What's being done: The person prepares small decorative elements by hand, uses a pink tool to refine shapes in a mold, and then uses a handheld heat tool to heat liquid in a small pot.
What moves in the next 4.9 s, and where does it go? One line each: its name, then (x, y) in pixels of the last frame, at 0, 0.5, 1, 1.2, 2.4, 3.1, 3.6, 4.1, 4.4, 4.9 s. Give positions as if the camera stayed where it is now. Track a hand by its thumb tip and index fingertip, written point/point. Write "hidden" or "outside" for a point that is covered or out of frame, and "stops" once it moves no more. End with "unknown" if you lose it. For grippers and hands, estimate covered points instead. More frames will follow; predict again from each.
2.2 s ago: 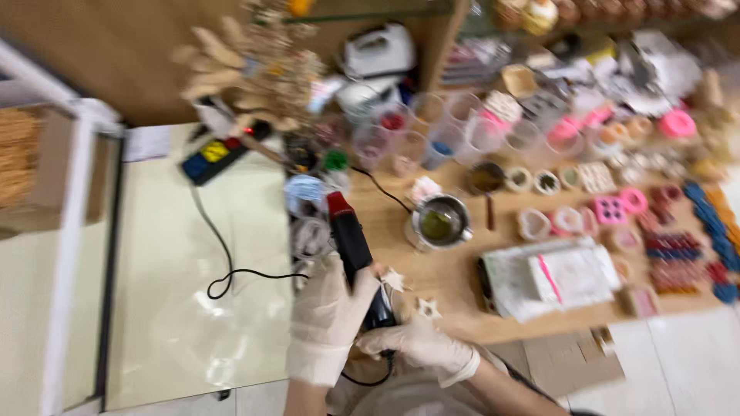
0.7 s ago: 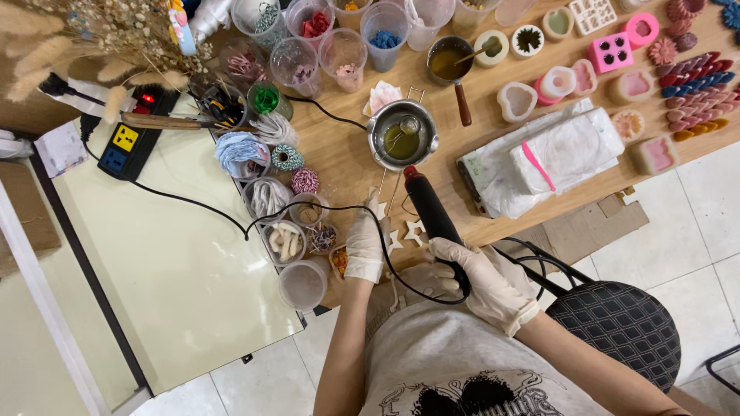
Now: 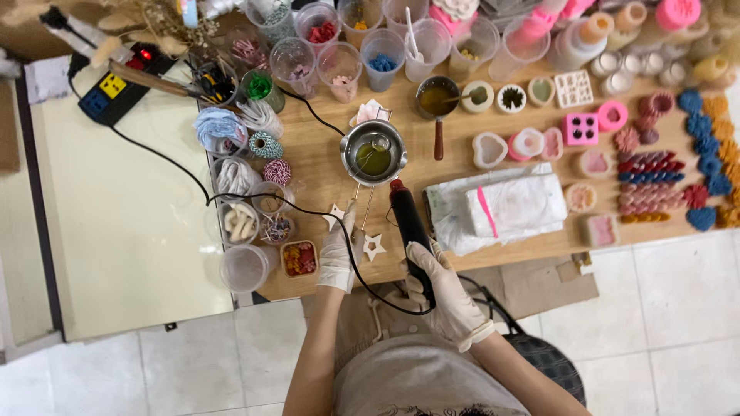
black heat gun with red nozzle: (413, 237) (411, 237) (397, 239) (391, 242) (393, 239) (393, 237) (394, 236) (396, 235) (393, 233) (400, 234)
left hand: (358, 229)/(352, 198) (369, 233)/(355, 201) (370, 232)/(352, 198) (370, 234)/(355, 199) (364, 217)/(354, 197) (364, 227)/(353, 195) (362, 215)/(352, 190) (363, 230)/(352, 196) (364, 225)/(353, 192) (361, 206)/(356, 219)
right hand: (413, 247)/(411, 254) (413, 243)/(409, 254) (406, 249)/(404, 259) (405, 250)/(402, 254) (407, 243)/(398, 261) (411, 241)/(401, 261) (405, 239)/(400, 248) (406, 237)/(401, 249) (407, 237)/(401, 247) (407, 237)/(403, 241)

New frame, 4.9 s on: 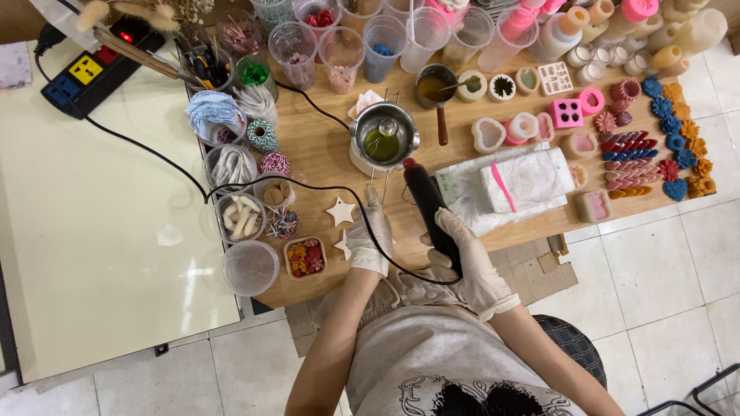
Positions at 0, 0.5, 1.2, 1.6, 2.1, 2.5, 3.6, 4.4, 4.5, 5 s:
left hand: (373, 197)/(364, 214) (378, 217)/(363, 186) (377, 212)/(362, 183) (373, 221)/(358, 182) (353, 209)/(344, 193) (350, 196)/(340, 177) (342, 207)/(344, 172) (338, 205)/(344, 174) (339, 201)/(346, 172) (343, 209)/(344, 177)
right hand: (443, 214)/(433, 221) (442, 216)/(432, 228) (436, 221)/(429, 225) (440, 220)/(433, 224) (449, 218)/(435, 240) (449, 216)/(434, 240) (446, 221)/(438, 231) stops

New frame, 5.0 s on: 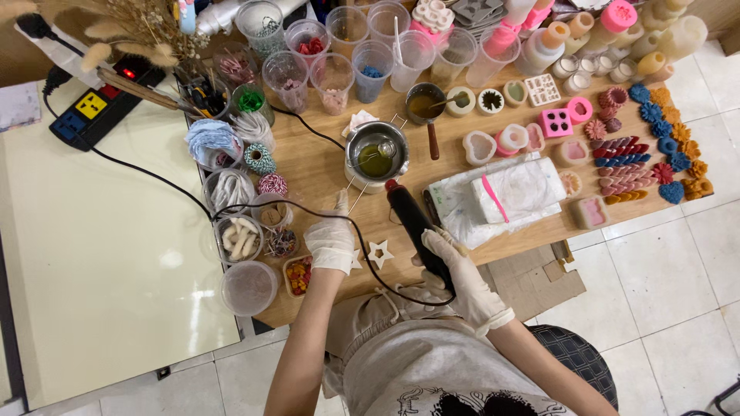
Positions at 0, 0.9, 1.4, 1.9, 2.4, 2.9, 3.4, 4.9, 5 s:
black heat gun with red nozzle: (419, 232) (428, 223) (431, 219) (424, 222) (432, 221) (426, 226) (434, 218) (425, 214) (430, 210)
left hand: (340, 222)/(339, 190) (342, 226)/(342, 188) (335, 217)/(338, 186) (323, 206)/(331, 178) (321, 202)/(332, 176) (321, 201)/(334, 179) (316, 197)/(332, 173) (301, 181)/(320, 149) (301, 178)/(321, 148)
right hand: (435, 234)/(428, 240) (441, 223)/(431, 237) (441, 223)/(433, 237) (438, 227)/(432, 229) (439, 226)/(427, 239) (441, 230)/(430, 243) (447, 223)/(441, 234) (441, 215)/(435, 216) (440, 215)/(435, 216)

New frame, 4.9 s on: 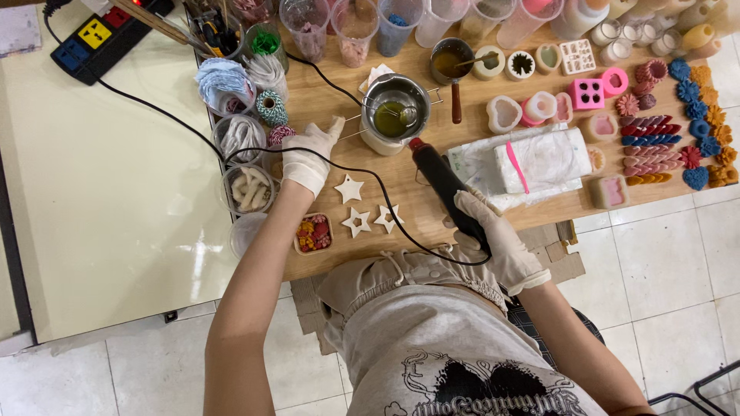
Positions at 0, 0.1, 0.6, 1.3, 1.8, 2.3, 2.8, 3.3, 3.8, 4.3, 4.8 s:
small steel melting pot with wire handle: (395, 109) (395, 110) (395, 109) (395, 116) (395, 116) (396, 112) (395, 117) stops
left hand: (316, 147)/(339, 114) (316, 144)/(340, 113) (322, 126)/(331, 98) (334, 115)/(334, 100) (332, 107)/(337, 89) (335, 109)/(339, 90) (335, 108)/(338, 95) (337, 103)/(340, 93) stops

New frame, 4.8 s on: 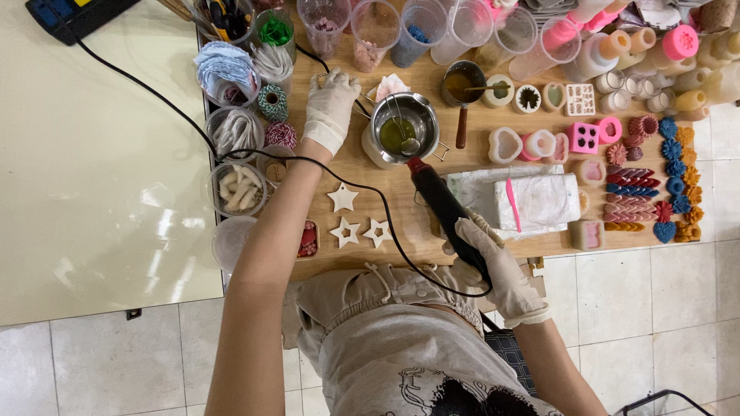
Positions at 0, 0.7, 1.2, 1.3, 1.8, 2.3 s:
black heat gun with red nozzle: (450, 217) (456, 216) (472, 214) (467, 221) (472, 221) (452, 249)
left hand: (346, 95)/(354, 80) (346, 98)/(355, 82) (335, 117)/(345, 97) (336, 114)/(344, 92) (347, 145)/(339, 147) (378, 238)/(365, 207)
right hand: (467, 224)/(459, 222) (476, 221)/(467, 225) (485, 219)/(477, 228) (486, 224)/(476, 231) (490, 226)/(477, 218) (462, 292)/(451, 257)

